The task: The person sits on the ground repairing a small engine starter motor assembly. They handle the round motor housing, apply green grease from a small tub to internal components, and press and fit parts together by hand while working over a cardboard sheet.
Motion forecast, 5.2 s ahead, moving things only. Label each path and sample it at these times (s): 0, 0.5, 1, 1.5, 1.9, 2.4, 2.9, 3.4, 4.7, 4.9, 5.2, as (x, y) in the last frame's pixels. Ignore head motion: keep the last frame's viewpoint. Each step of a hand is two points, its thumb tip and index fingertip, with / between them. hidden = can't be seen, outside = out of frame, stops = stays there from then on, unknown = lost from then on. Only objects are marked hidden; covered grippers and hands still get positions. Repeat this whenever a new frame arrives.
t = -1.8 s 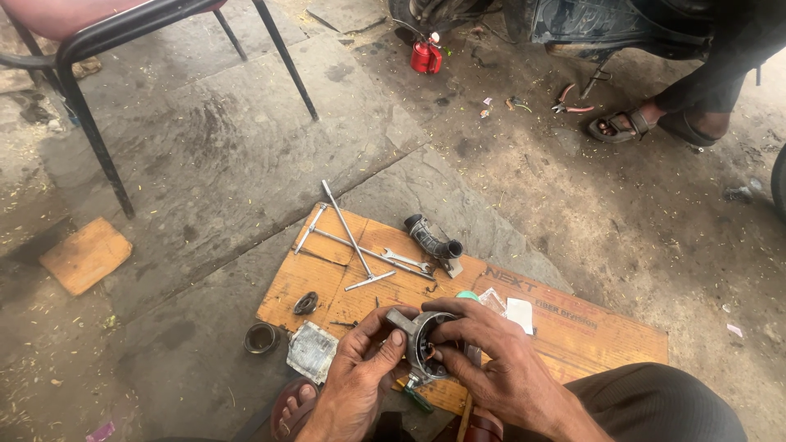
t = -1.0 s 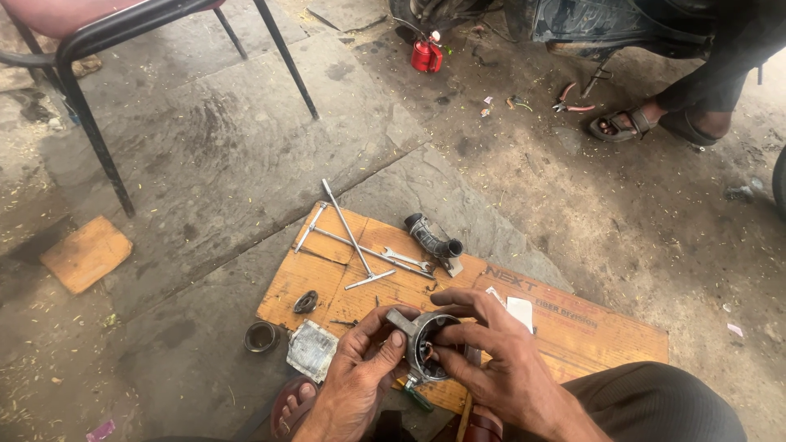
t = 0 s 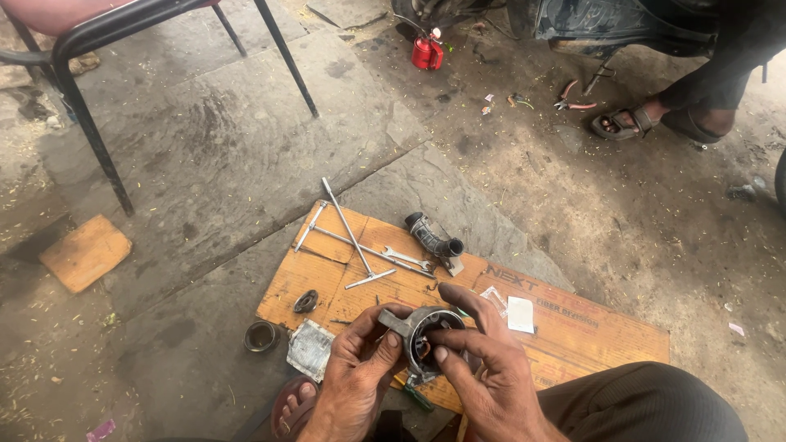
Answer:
round metal starter motor housing: (427, 340) (431, 339) (434, 337) (435, 337) (436, 338) (434, 333) (438, 332) (435, 332) (443, 341) stops
left hand: (398, 334)/(407, 313) (402, 338)/(409, 315) (404, 342)/(409, 317) (405, 343)/(410, 318) (405, 343)/(409, 318) (405, 343)/(407, 316) (409, 342)/(411, 318) (404, 342)/(405, 317) (413, 340)/(419, 322) stops
right hand: (439, 358)/(431, 340) (442, 354)/(437, 335) (439, 356)/(437, 338) (437, 355)/(435, 339) (435, 354)/(434, 340) (437, 350)/(435, 334) (443, 345)/(439, 338) (437, 347)/(435, 337) (459, 354)/(447, 341) (460, 356)/(452, 343) (459, 363)/(455, 348)

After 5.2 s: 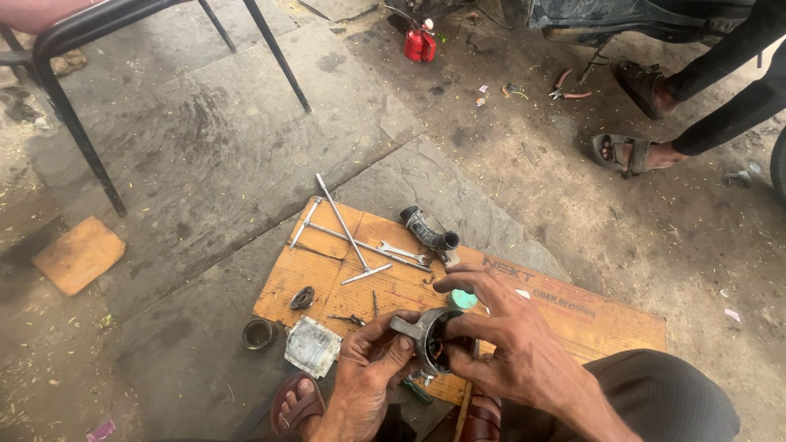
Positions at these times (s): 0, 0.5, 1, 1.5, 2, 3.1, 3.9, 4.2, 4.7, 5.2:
round metal starter motor housing: (440, 339) (437, 336) (440, 340) (438, 336) (437, 329) (430, 320) (430, 314) (431, 316) stops
left hand: (410, 338)/(418, 316) (405, 334)/(414, 310) (409, 337)/(419, 316) (408, 335)/(416, 314) (408, 337)/(409, 315) (418, 354)/(424, 317) stops
right hand: (455, 357)/(451, 342) (449, 352)/(445, 337) (455, 355)/(449, 342) (451, 354)/(446, 342) (454, 359)/(441, 332) (444, 351)/(431, 331) (444, 332)/(442, 323) stops

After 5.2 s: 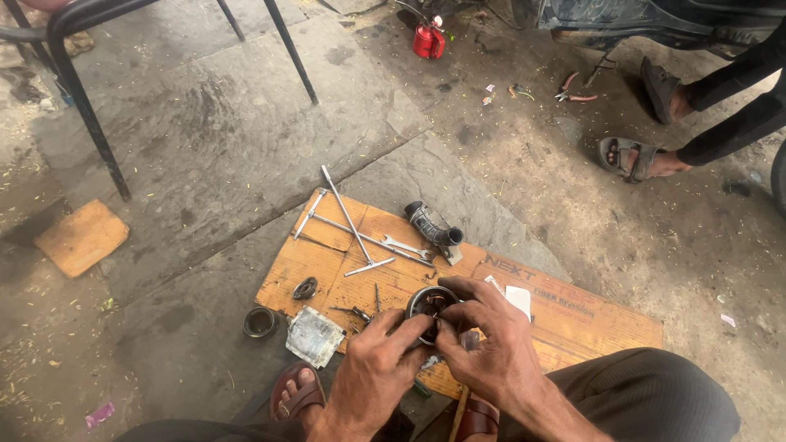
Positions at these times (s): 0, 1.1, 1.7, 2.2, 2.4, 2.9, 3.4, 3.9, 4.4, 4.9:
left hand: (426, 347)/(428, 315) (421, 350)/(429, 309) (423, 353)/(430, 316) (424, 352)/(428, 323) (424, 350)/(429, 316) (423, 351)/(430, 320) (421, 351)/(431, 318) (413, 350)/(426, 312) (413, 350)/(428, 311) (404, 351)/(424, 312)
right hand: (443, 326)/(445, 314) (446, 334)/(439, 315) (444, 337)/(439, 320) (445, 337)/(442, 323) (447, 338)/(442, 320) (446, 337)/(443, 322) (446, 338)/(444, 323) (445, 338)/(439, 322) (448, 350)/(440, 326) (445, 355)/(431, 327)

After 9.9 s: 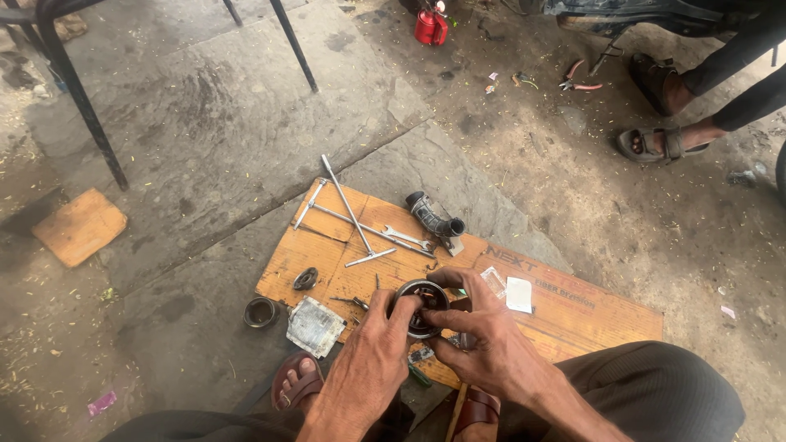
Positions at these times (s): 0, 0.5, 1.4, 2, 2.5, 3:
round metal starter motor housing: (420, 308) (420, 309) (422, 309) (431, 306) (435, 310) (450, 330)
left hand: (400, 336)/(412, 301) (399, 341)/(414, 300) (405, 343)/(417, 305) (415, 330)/(422, 308) (414, 336)/(423, 314) (425, 347)/(436, 328)
right hand: (437, 345)/(422, 313) (432, 347)/(424, 316) (429, 333)/(425, 317) (437, 317)/(443, 308) (456, 319)/(436, 301) (461, 342)/(449, 325)

